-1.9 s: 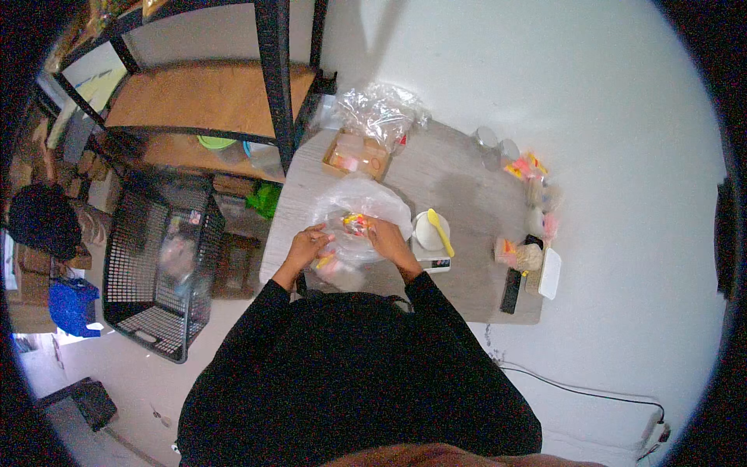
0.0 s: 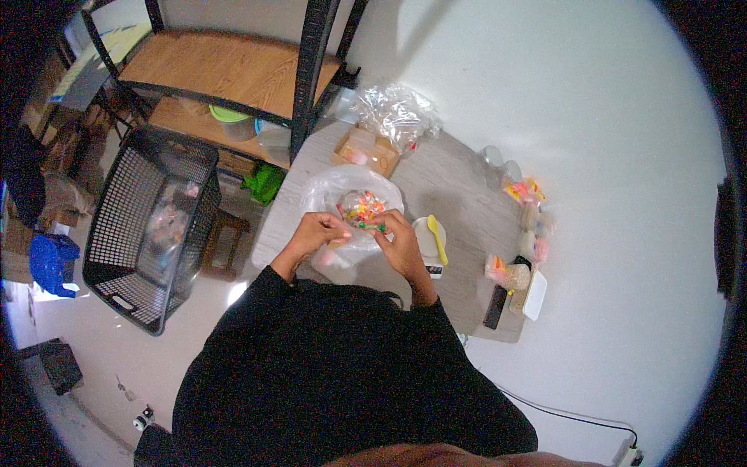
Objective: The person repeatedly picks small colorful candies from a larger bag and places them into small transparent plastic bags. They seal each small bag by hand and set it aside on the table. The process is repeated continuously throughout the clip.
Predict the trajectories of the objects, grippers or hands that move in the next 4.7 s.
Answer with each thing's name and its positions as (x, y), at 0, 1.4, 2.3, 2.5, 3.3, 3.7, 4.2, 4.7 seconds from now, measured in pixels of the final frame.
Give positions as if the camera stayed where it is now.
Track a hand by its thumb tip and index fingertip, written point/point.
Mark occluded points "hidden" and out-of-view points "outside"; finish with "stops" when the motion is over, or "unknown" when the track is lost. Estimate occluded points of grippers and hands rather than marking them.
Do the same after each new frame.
small clear zip bag with yellow and green candies: (337, 242) (356, 235) (359, 218) stops
green wrapped candies: (382, 229) (382, 231) (388, 226) (390, 228) (395, 222) (385, 219) (367, 224) hidden
left hand: (347, 233)/(345, 232) (357, 228)/(349, 226) (367, 228)/(364, 196) (363, 231)/(361, 203) (363, 231)/(356, 207) (367, 234)/(364, 208) (369, 235)/(362, 209) (371, 236)/(367, 214)
right hand: (375, 233)/(371, 222) (367, 230)/(370, 226) (374, 222)/(378, 218) (377, 223)/(381, 220) (386, 223)/(387, 213) (382, 222)/(384, 213) (380, 223)/(382, 215) (378, 228)/(382, 220)

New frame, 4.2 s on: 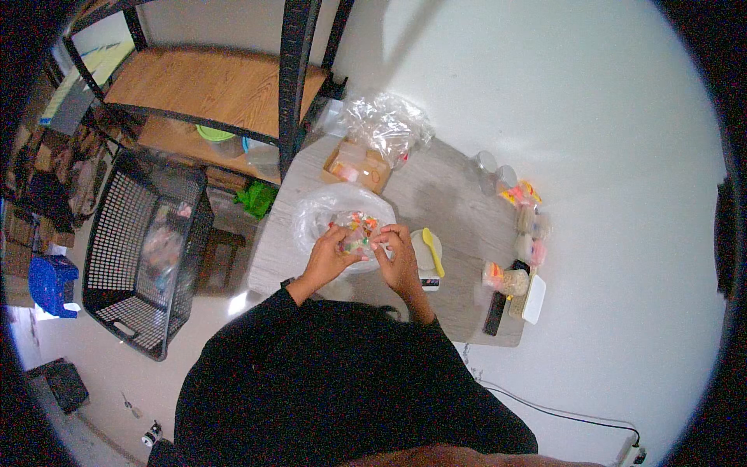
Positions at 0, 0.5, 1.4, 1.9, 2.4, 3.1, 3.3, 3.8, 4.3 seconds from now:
small clear zip bag with yellow and green candies: (356, 243) (357, 244) (358, 252) (362, 256) (359, 264) (342, 286) (342, 286) (384, 283) (393, 266)
green wrapped candies: (361, 249) hidden hidden hidden hidden (357, 281) (355, 281) (393, 281) (396, 268)
left hand: (363, 258)/(354, 233) (366, 259)/(361, 237) (359, 256)/(360, 241) (357, 243)/(362, 242) (362, 262)/(366, 251) (342, 259)/(345, 252) (339, 260)/(342, 253) (346, 255)/(349, 249) (381, 270)/(385, 248)
right hand: (374, 247)/(376, 239) (372, 251)/(375, 244) (372, 258)/(376, 252) (381, 255)/(385, 249) (376, 259)/(377, 252) (365, 292)/(370, 293) (361, 290)/(366, 289) (400, 283)/(405, 283) (402, 275)/(407, 271)

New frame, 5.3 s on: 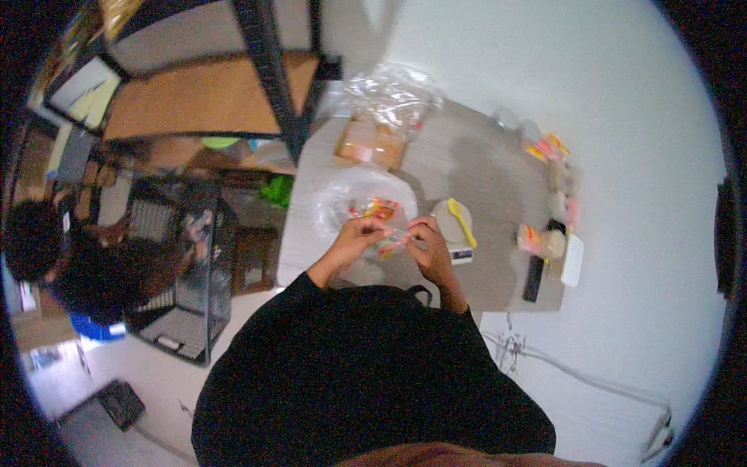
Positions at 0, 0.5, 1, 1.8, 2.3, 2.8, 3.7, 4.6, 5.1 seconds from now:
small clear zip bag with yellow and green candies: (391, 243) (374, 246) (271, 238) hidden hidden hidden hidden hidden hidden
small clear zip bag with red and yellow candies: hidden hidden hidden (358, 266) (358, 268) (371, 248) (374, 242) (376, 259) (382, 248)
left hand: (386, 234)/(387, 233) (374, 239)/(375, 238) (264, 229)/(268, 224) (346, 271)/(349, 258) (345, 265)/(349, 259) (361, 261)/(367, 249) (373, 246)/(367, 234) (369, 264)/(366, 261) (370, 260)/(365, 259)
right hand: (405, 240)/(410, 237) (385, 244)/(389, 240) (394, 244)/(395, 232) (424, 226)/(380, 227) (432, 226)/(384, 222) (384, 260)/(382, 240) (390, 252)/(393, 245) (380, 265)/(386, 258) (395, 256)/(400, 250)

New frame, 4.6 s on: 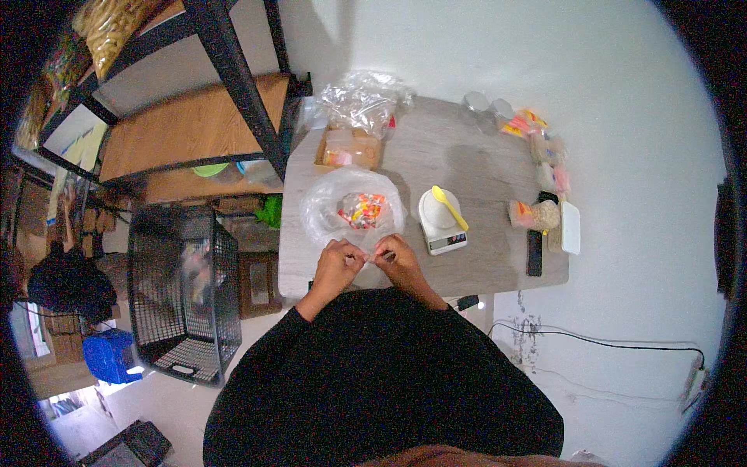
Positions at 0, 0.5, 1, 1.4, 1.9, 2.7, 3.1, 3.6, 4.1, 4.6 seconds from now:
small clear zip bag with red and yellow candies: (369, 255) (373, 243) (374, 246) (370, 250) (357, 242) (370, 246) (373, 251) (373, 263) (367, 249) (346, 236)
left hand: (363, 260)/(360, 258) (364, 256)/(358, 256) (372, 266)/(369, 238) (375, 264)/(372, 233) (360, 254)/(357, 232) (375, 255)/(375, 230) (379, 260)/(380, 238) (382, 273)/(382, 247) (365, 259)/(362, 239) (351, 248)/(343, 228)
right hand: (375, 259)/(379, 252) (387, 249)/(391, 242) (386, 250)/(390, 246) (382, 250)/(385, 244) (391, 227)/(405, 206) (383, 249)/(386, 239) (379, 257)/(386, 251) (385, 265)/(385, 258) (382, 245)/(382, 235) (366, 220)/(371, 220)

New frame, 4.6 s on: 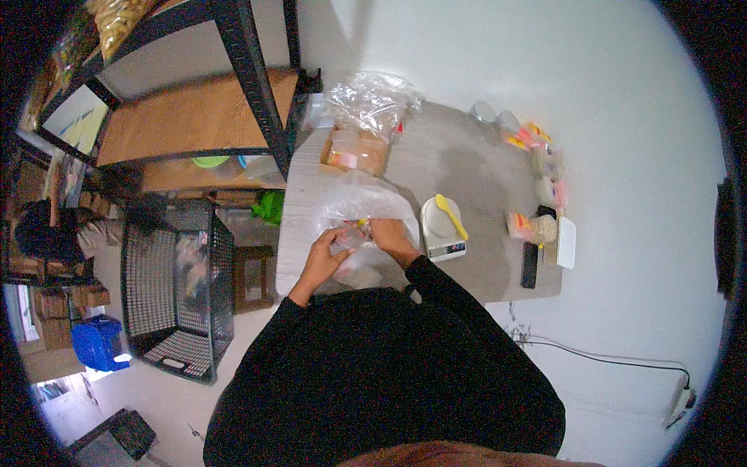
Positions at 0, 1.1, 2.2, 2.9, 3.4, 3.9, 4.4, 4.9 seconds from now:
small clear zip bag with red and yellow candies: (348, 239) (362, 251) (346, 247) (359, 252) (363, 254) (359, 252) (354, 250) (354, 256)
left hand: (352, 251)/(346, 231) (363, 263)/(362, 238) (354, 259)/(349, 233) (359, 262)/(357, 238) (367, 268)/(365, 241) (366, 266)/(363, 242) (355, 246)/(357, 242) (349, 246)/(356, 245)
right hand: (367, 224)/(372, 223) (371, 254)/(370, 242) (355, 230)/(359, 219) (377, 249)/(377, 240) (371, 253)/(371, 245) (372, 239)/(371, 238) (376, 230)/(377, 224) (371, 234)/(371, 231)

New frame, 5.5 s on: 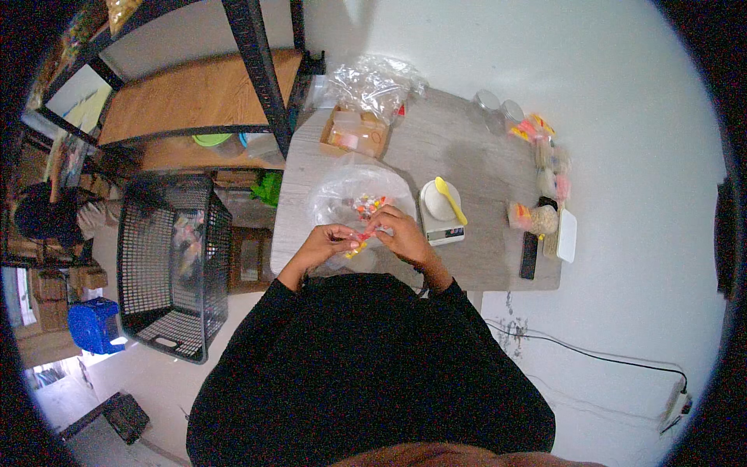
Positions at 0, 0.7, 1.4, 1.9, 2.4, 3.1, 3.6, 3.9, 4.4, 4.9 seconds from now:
small clear zip bag with red and yellow candies: (358, 244) (368, 253) (381, 253) (387, 251) (403, 236) (406, 235) (409, 237) (408, 231) (424, 225) (431, 213)
left hand: (356, 245)/(358, 238) (368, 249)/(370, 251) (381, 248)/(383, 248) (394, 237)/(394, 243) (400, 225)/(400, 225) (403, 233)/(400, 226) (405, 232)/(406, 231) (408, 237)/(409, 226) (388, 229)/(387, 215) (344, 232)/(342, 223)
right hand: (375, 233)/(370, 228) (375, 248)/(376, 241) (389, 248)/(389, 242) (395, 254)/(392, 246) (414, 237)/(417, 226) (417, 234)/(415, 227) (418, 233)/(420, 230) (423, 227)/(425, 224) (435, 224)/(439, 220) (448, 215)/(449, 214)

